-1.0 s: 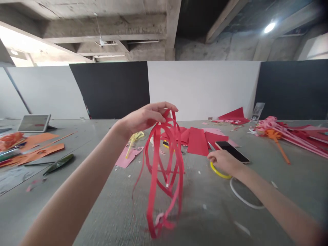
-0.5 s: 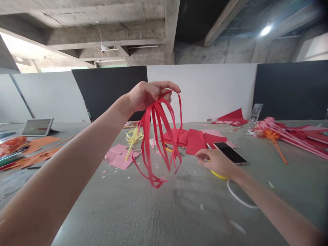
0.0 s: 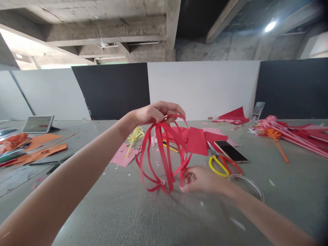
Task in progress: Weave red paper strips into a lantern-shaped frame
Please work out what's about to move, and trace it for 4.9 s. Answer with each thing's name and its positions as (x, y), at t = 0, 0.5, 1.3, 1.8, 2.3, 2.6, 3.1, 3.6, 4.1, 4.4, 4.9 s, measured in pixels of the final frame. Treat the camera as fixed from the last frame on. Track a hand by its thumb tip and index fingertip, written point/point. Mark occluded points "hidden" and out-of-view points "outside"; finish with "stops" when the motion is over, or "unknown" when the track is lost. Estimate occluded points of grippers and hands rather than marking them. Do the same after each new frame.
red paper strip lantern frame: (164, 154) (161, 166) (161, 170) (163, 169) (163, 167) (162, 172) (157, 177) (157, 180) (156, 184) (157, 184) (162, 185)
left hand: (160, 124)/(183, 121) (158, 135)/(173, 139) (164, 138)/(184, 137) (167, 139)/(187, 138) (162, 135)/(179, 141) (159, 137)/(166, 144) (161, 142)/(146, 146) (162, 145)/(146, 146) (163, 146)/(149, 148) (165, 148)/(152, 151) (176, 150)/(170, 156)
right hand: (185, 191)/(186, 184) (194, 189)/(196, 184) (198, 179)/(179, 168) (184, 167)/(183, 160) (190, 185)/(188, 191) (186, 162)/(185, 170) (195, 157)/(199, 162) (216, 182)/(218, 181) (200, 158)/(205, 161) (201, 157)/(201, 159) (205, 153)/(207, 155)

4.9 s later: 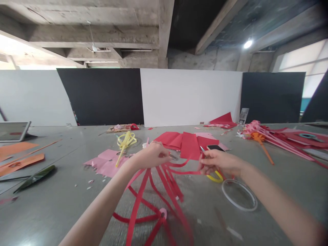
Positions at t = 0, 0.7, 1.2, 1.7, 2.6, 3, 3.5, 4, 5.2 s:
red paper strip lantern frame: (155, 198) (165, 202) (167, 202) (166, 202) (167, 205) (168, 206) (167, 204) (167, 204) (157, 194)
left hand: (171, 158)/(164, 165) (186, 165)/(189, 168) (188, 166)/(188, 170) (186, 164)/(186, 168) (186, 159)/(186, 163) (185, 159)/(186, 165) (185, 162)/(185, 170) (184, 163)/(185, 172) (168, 150)/(168, 155)
right hand: (200, 160)/(201, 162) (192, 154)/(191, 157) (191, 154)/(194, 162) (188, 157)/(187, 159) (192, 155)/(193, 163) (190, 157)/(190, 164) (189, 160)/(190, 167) (189, 162)/(189, 168) (194, 160)/(198, 164)

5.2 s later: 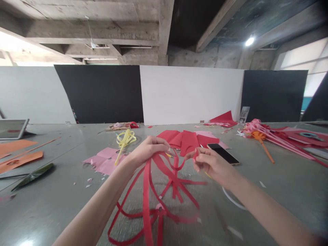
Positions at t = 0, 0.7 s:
red paper strip lantern frame: (156, 193) (149, 186)
left hand: (168, 148)/(168, 154) (149, 133)/(150, 139)
right hand: (195, 159)/(198, 162) (198, 201)/(196, 208)

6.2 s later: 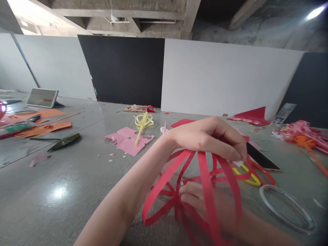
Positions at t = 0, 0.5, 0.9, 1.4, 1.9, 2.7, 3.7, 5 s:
red paper strip lantern frame: (195, 191) (192, 192) (192, 190) (200, 189) (199, 188) (202, 188) (203, 180) (191, 176)
left hand: (239, 160)/(240, 170) (238, 158)/(237, 168) (233, 154)/(230, 163) (223, 143)/(223, 151) (226, 143)/(227, 149) (235, 144)/(232, 151) (222, 141)/(238, 133) (196, 120)/(208, 128)
right hand: (189, 194)/(178, 200) (192, 210)/(179, 213) unknown

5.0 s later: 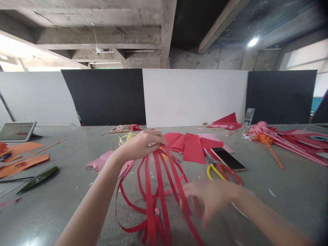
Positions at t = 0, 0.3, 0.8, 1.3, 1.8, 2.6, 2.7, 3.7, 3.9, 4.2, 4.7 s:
red paper strip lantern frame: (155, 193) (155, 192) (158, 189) (163, 191) (165, 196) (163, 197) stops
left hand: (158, 144)/(168, 148) (159, 144)/(168, 148) (161, 142)/(163, 143) (170, 149)/(180, 156) (184, 157)/(184, 161) (185, 157)/(186, 160) (185, 157)/(184, 161) (181, 158)/(184, 163) (182, 158)/(185, 163) (184, 159)/(184, 161) (185, 160)/(187, 165)
right hand: (201, 223)/(183, 210) (188, 206)/(189, 209) (190, 173)/(189, 169) (192, 157)/(195, 156) (192, 153)/(198, 155) (189, 156)/(193, 158) (189, 157)/(192, 159) (188, 158)/(192, 159) (188, 157)/(192, 159) (189, 157)/(193, 159) (186, 158)/(186, 157)

